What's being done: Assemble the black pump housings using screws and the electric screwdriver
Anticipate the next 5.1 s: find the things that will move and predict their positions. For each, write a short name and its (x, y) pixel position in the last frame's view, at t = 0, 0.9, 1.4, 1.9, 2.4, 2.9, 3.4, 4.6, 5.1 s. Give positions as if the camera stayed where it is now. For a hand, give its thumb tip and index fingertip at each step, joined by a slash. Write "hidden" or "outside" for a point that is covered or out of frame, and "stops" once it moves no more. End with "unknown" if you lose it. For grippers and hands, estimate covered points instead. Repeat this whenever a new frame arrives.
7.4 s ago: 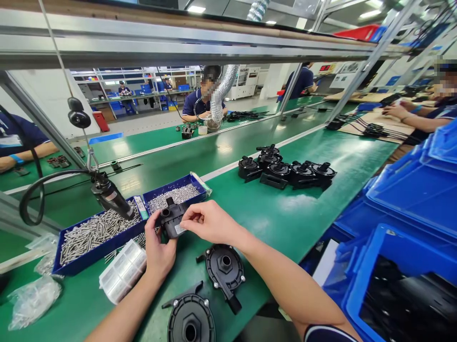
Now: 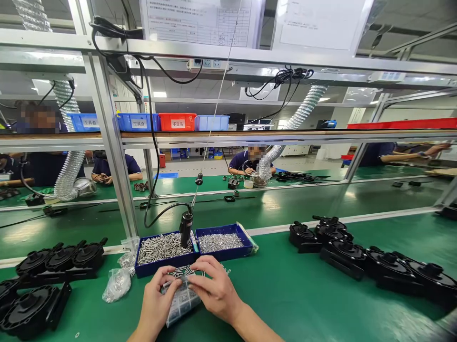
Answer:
black pump housing: (344, 257) (344, 257) (344, 257) (312, 288) (266, 331) outside (230, 333) (235, 341) hidden
roll of silver labels: (181, 300) (191, 296) (188, 303) (186, 310) (181, 300) (175, 296) stops
small silver label: hidden hidden hidden hidden hidden (260, 263) outside outside hidden
small silver label: hidden hidden hidden hidden hidden (242, 268) (255, 294) hidden hidden
left hand: (180, 278)/(176, 271) (178, 293)/(175, 274) unknown
right hand: (193, 285)/(185, 278) (192, 291)/(207, 248) (327, 231)/(343, 218) unknown

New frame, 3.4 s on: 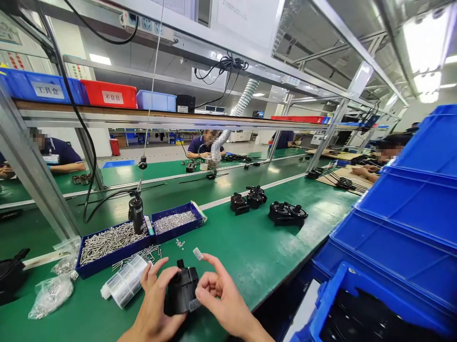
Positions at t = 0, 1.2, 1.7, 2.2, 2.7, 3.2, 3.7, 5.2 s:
black pump housing: (239, 204) (239, 204) (239, 204) (225, 219) (201, 303) (195, 298) (195, 297) (250, 298)
small silver label: (198, 254) hidden hidden (231, 200) (192, 240) (205, 312) (201, 313) hidden
right hand: (196, 287)/(199, 255) (189, 301)/(203, 248) (221, 209)/(226, 197) (224, 207)/(228, 200) (199, 269)/(194, 244) (204, 299)/(212, 312) (204, 305)/(210, 320) (223, 299)/(224, 270)

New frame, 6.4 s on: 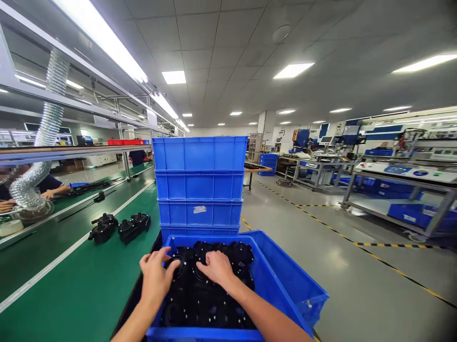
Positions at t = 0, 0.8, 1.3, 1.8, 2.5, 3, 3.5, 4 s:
black pump housing: (207, 271) hidden hidden hidden (196, 281) stops
black pump housing: (129, 230) (129, 230) (129, 230) (107, 252) hidden hidden hidden hidden
small silver label: hidden (149, 280) (101, 292) outside outside outside hidden hidden
left hand: (177, 260)/(172, 251) (142, 269)/(144, 263) (84, 291)/(92, 282) outside unknown
right hand: (201, 264)/(208, 269) (162, 275)/(158, 272) (116, 268)/(117, 269) (89, 251)/(93, 249) outside outside unknown

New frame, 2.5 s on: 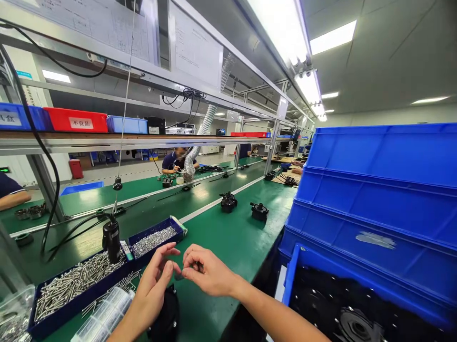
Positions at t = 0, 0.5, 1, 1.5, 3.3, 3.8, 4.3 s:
black pump housing: (164, 315) (161, 313) (162, 310) (163, 309) (225, 300) outside hidden
roll of silver labels: (104, 320) (104, 320) (104, 320) (104, 320) hidden hidden (113, 316)
small silver label: (179, 273) (186, 312) (170, 328) (169, 324) hidden hidden hidden
left hand: (172, 257)/(175, 244) (165, 292)/(170, 292) (164, 283)/(164, 282) (164, 282)/(164, 283) unknown
right hand: (183, 271)/(188, 275) (191, 300)/(198, 314) (174, 312)/(181, 325) (169, 313)/(179, 323) (221, 303)/(232, 299) (412, 329)/outside (223, 279)/(221, 278)

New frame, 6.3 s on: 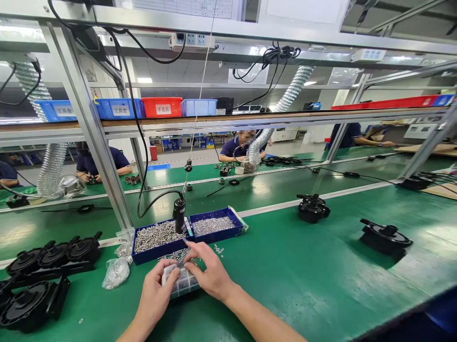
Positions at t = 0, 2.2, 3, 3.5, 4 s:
black pump housing: (386, 239) (288, 276) (259, 280) stops
roll of silver labels: (182, 280) (214, 256) stops
left hand: (178, 267)/(178, 268) (266, 284)/(272, 267) (264, 286)/(262, 262) stops
right hand: (189, 261)/(186, 242) (298, 252)/(313, 221) (283, 293)/(293, 253) (281, 290)/(291, 252) (280, 289)/(290, 255)

